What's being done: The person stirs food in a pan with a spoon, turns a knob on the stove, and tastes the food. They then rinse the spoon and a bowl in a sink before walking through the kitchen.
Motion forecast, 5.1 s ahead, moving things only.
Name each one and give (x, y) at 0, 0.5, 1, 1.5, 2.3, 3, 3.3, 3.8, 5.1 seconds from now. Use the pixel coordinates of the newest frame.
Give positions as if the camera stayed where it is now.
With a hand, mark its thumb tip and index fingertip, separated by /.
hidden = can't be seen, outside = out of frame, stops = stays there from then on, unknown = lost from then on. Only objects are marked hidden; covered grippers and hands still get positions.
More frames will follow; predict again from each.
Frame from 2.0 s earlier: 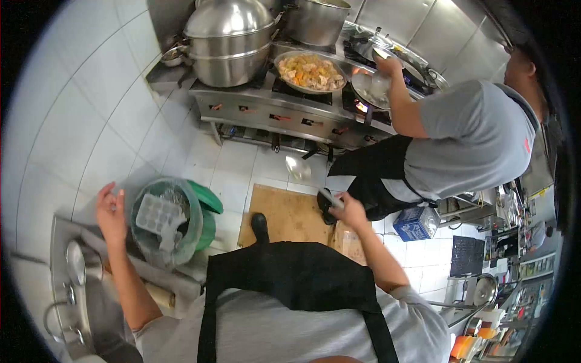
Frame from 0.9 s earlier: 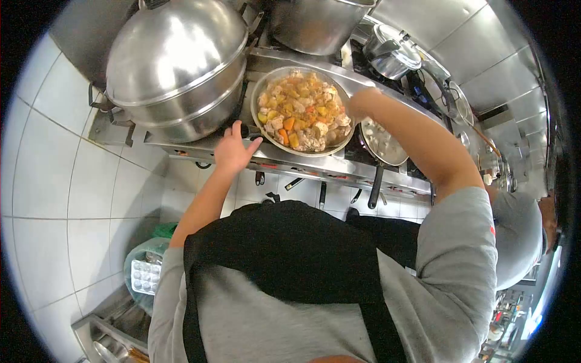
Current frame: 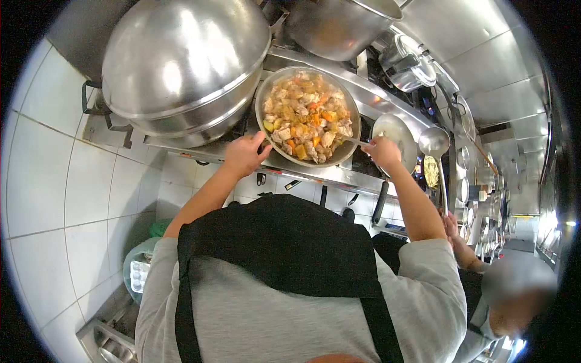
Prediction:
long metal serving spoon: (352, 141) (355, 101) (373, 104) (358, 115) (364, 96) (356, 145) (331, 151) (327, 152) (369, 99)
right hand: (364, 148)/(371, 148) (385, 103)/(389, 101) (388, 103)/(393, 101) (365, 119)/(370, 113) (387, 92)/(391, 88) (375, 138)/(380, 133) (347, 150)/(358, 150) (326, 156)/(334, 158) (407, 92)/(407, 91)

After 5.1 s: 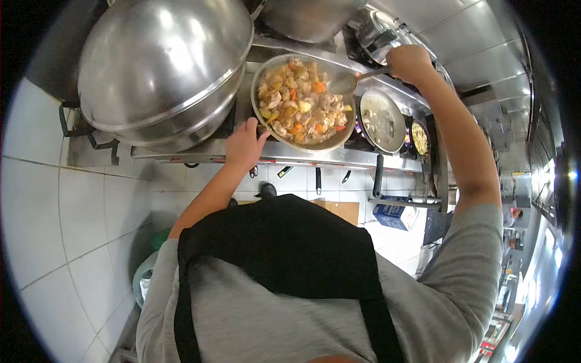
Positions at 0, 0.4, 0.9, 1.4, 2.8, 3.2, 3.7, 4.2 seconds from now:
long metal serving spoon: (361, 76) (344, 53) (331, 71) (339, 58) (345, 67) (342, 52) (292, 47) (319, 62)
right hand: (398, 66)/(397, 66) (365, 50)/(367, 51) (339, 71)/(338, 64) (365, 53)/(367, 47) (363, 65)/(362, 56) (377, 39)/(370, 38) (304, 31)/(308, 28) (336, 52)/(333, 52)

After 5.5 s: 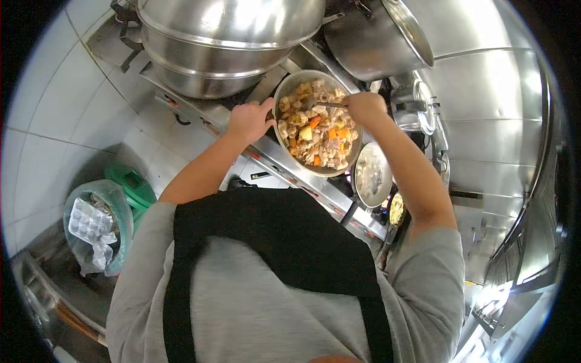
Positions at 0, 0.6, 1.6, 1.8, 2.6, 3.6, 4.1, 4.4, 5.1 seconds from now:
long metal serving spoon: (327, 104) (326, 106) (344, 114) (343, 121) (319, 171) (365, 137) (386, 148) (371, 139) (369, 129)
left hand: (273, 124)/(268, 106) (273, 124)/(267, 106) (274, 127)/(269, 110) (274, 133)/(266, 118) (278, 137)/(273, 124) (277, 139)/(273, 125) (278, 126)/(269, 115) (280, 120)/(268, 110) (277, 119)/(268, 110)
right hand: (354, 109)/(350, 107) (364, 119)/(352, 110) (374, 137)/(368, 127) (376, 149)/(368, 138) (324, 175)/(325, 177) (391, 149)/(392, 149) (413, 150)/(415, 148) (387, 144)/(390, 143) (379, 136)/(384, 132)

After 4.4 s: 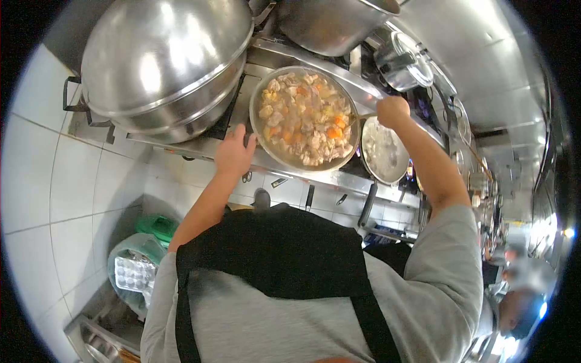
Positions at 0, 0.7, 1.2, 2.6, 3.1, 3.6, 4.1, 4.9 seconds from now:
long metal serving spoon: (362, 116) (357, 105) (361, 88) (341, 136) (347, 111) (302, 83) (302, 114) (339, 131)
left hand: (256, 137)/(242, 132) (254, 136)/(242, 132) (253, 137)/(240, 132) (257, 145)/(249, 138) (254, 147)/(243, 138) (251, 151)/(245, 134) (252, 149)/(240, 134) (259, 186)/(259, 185)
right hand: (380, 115)/(383, 112) (370, 109)/(375, 102) (395, 87)/(399, 77) (342, 144)/(349, 143) (382, 115)/(382, 109) (328, 95)/(319, 86) (339, 133)/(330, 119) (346, 150)/(347, 130)

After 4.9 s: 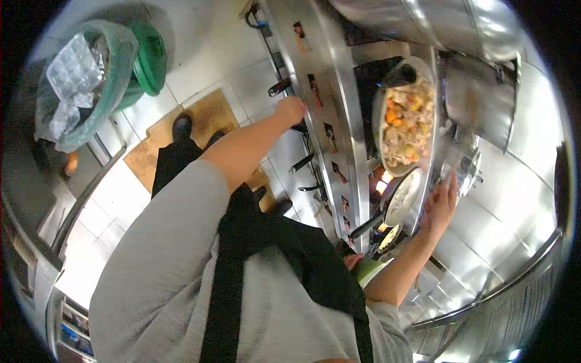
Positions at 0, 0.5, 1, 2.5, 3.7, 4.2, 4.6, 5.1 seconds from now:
long metal serving spoon: (451, 168) (444, 154) (442, 151) (437, 151) (438, 180) (436, 192) (435, 206) (421, 178)
red stove lever knob: (315, 93) (321, 98) (321, 98) (317, 96) (323, 94) (328, 99) stops
left hand: (304, 112)/(302, 111) (320, 110)/(319, 112) (320, 111)/(319, 114) (319, 110)/(318, 112) (319, 105)/(313, 107) (269, 116)/(267, 105) (413, 103)/(431, 70) (418, 93)/(415, 77)
right hand: (444, 184)/(452, 173) (432, 190)/(437, 184) (430, 189)/(436, 183) (427, 187)/(431, 181) (413, 217)/(419, 209) (432, 238)/(438, 227) (451, 227)/(447, 217) (426, 199)/(423, 195)

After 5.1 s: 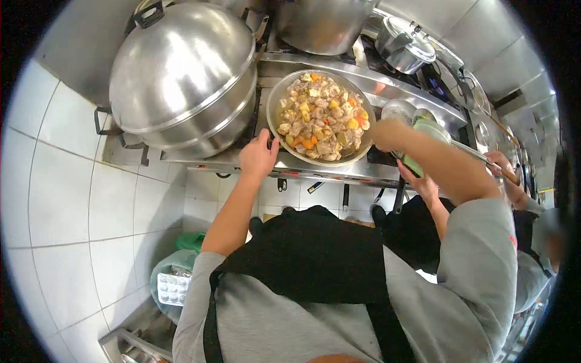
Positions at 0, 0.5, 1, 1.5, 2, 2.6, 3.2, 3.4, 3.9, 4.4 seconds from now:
long metal serving spoon: (361, 142) (353, 142) (364, 111) (369, 127) (354, 148) (349, 129) (354, 88) (354, 96) (352, 59) (347, 77)
left hand: (277, 141)/(265, 139) (284, 150)/(277, 144) (278, 144)/(271, 135) (284, 150)/(277, 139) (284, 151)/(280, 142) (283, 150)/(276, 144) (281, 150)/(271, 139) (276, 145)/(266, 135) (277, 144)/(265, 134) (275, 142)/(263, 128)
right hand: (382, 145)/(380, 143) (357, 149)/(361, 146) (378, 114)/(380, 111) (390, 117)/(393, 107) (363, 149)/(364, 148) (355, 139)/(363, 137) (386, 89)/(385, 87) (388, 97)/(386, 95) (377, 56)/(375, 58) (357, 76)/(354, 71)

